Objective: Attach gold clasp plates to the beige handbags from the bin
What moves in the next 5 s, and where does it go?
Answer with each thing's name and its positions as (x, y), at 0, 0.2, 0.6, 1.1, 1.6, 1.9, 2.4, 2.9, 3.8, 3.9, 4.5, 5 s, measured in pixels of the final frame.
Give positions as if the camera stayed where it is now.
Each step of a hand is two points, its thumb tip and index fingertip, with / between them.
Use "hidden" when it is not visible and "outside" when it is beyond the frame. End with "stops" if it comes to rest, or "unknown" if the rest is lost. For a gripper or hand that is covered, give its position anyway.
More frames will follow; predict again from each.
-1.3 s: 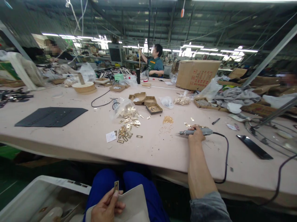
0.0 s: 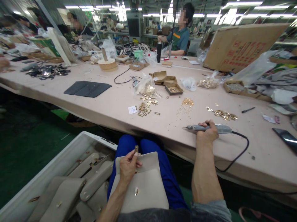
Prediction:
grey electric screwdriver: (209, 129) (210, 129) (211, 114) (202, 114) (200, 114) (200, 114) (201, 115) (201, 115) (158, 146) (156, 146) (151, 148) (148, 149)
beige handbag: (139, 185) (140, 178) (142, 166) (143, 166) (141, 168) (141, 168) (141, 168) (141, 168) (139, 189) (139, 190) (139, 190) (137, 191)
right hand: (212, 120)/(211, 125) (212, 117)/(213, 122) (212, 106)/(214, 112) (202, 106)/(203, 111) (199, 105)/(202, 111) (199, 106)/(202, 111) (199, 107)/(202, 111) (199, 108)/(203, 111) (150, 138)/(154, 140) (146, 139)/(151, 140) (142, 140)/(146, 142) (136, 143)/(139, 145)

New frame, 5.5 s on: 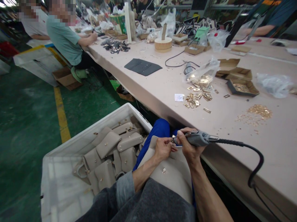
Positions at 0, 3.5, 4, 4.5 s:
grey electric screwdriver: (193, 139) (267, 150) stops
beige handbag: (168, 170) (119, 141) stops
left hand: (175, 142)/(178, 143) (153, 131)/(153, 127) (155, 133)/(155, 128) (156, 136)/(155, 130)

